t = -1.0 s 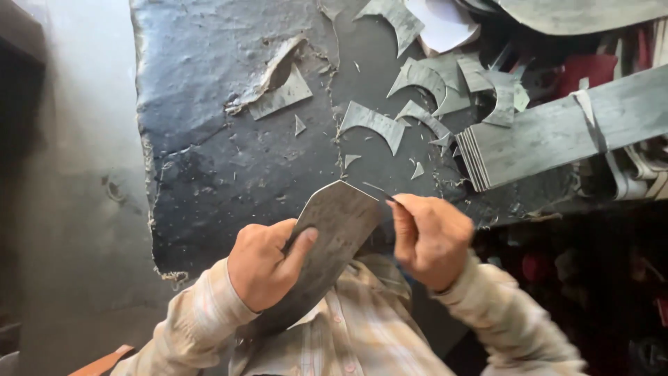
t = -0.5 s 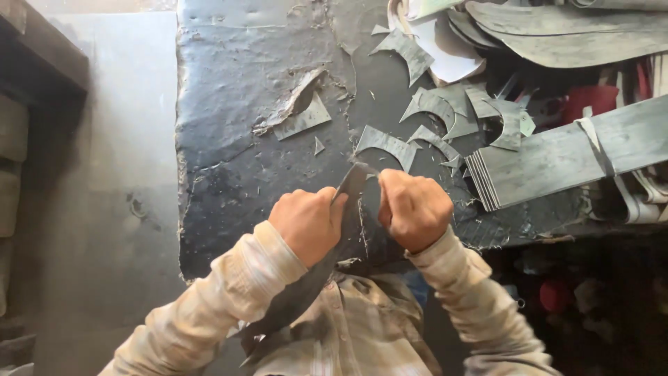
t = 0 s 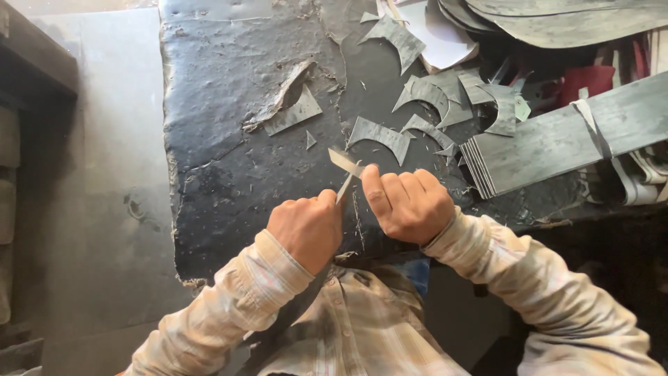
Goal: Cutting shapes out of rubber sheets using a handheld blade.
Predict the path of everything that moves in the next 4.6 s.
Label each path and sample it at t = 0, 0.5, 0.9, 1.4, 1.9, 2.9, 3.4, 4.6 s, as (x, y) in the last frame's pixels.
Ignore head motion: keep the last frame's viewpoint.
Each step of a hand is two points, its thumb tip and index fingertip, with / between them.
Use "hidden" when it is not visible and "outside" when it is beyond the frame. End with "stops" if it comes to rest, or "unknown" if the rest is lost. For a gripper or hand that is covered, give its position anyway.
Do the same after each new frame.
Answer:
dark grey rubber sheet with rounded end: (309, 288) (309, 286) (311, 297) (331, 247) (324, 273) (355, 235) (351, 246) (349, 223)
flat metal blade with yellow handle: (355, 168) (357, 189) (358, 188) (409, 177) (363, 167) (375, 161) (382, 157) (551, 153)
left hand: (339, 211)/(328, 224) (343, 205)/(333, 214) (343, 214)/(336, 222) (343, 196)/(335, 203) (348, 197)/(347, 196) (351, 177)/(348, 176) (372, 163)/(359, 176) (401, 158)/(417, 115)
right hand: (382, 168)/(382, 154) (380, 193)/(375, 178) (380, 195)/(378, 179) (408, 182)/(411, 172) (388, 179)/(383, 158) (462, 121)/(472, 123) (416, 170)/(411, 145) (422, 209)/(424, 173)

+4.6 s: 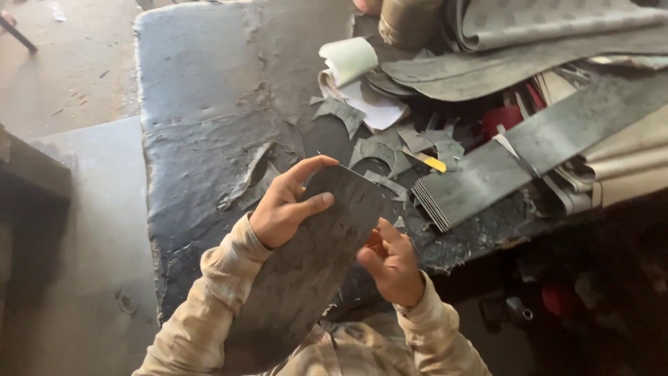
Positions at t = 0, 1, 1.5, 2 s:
left hand: (330, 199)/(336, 163) (334, 207)/(339, 178) (332, 202)/(330, 175) (336, 224)/(331, 170)
right hand: (365, 239)/(359, 209) (347, 232)/(363, 189) (345, 239)/(367, 195) (353, 233)/(378, 179)

